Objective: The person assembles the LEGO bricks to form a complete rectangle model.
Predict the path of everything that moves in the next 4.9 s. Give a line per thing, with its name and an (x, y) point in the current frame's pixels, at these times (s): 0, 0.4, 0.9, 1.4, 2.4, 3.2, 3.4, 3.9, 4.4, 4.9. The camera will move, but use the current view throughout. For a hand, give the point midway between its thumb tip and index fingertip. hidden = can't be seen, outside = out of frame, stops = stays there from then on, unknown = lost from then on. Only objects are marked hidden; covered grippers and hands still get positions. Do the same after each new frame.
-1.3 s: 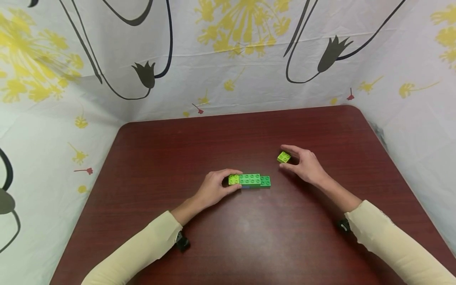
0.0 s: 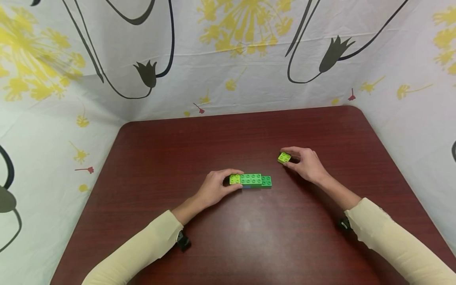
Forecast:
small lime green square brick: (284, 158) (276, 165) (271, 171) (269, 174) (267, 178) stops
right hand: (287, 158) (279, 164) (273, 171) (271, 175) (269, 179) stops

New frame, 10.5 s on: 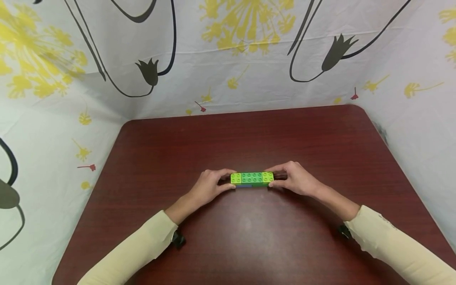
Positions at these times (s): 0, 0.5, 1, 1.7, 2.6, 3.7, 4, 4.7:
small lime green square brick: (268, 177) (268, 177) (268, 177) (266, 173) (260, 163) (258, 151) stops
long green, blue and lime brick assembly: (252, 179) (252, 179) (252, 179) (250, 176) (245, 166) (243, 155) stops
left hand: (241, 180) (241, 180) (239, 178) (237, 174) (231, 163) (230, 152) stops
right hand: (271, 179) (271, 179) (272, 178) (271, 173) (266, 161) (265, 151) stops

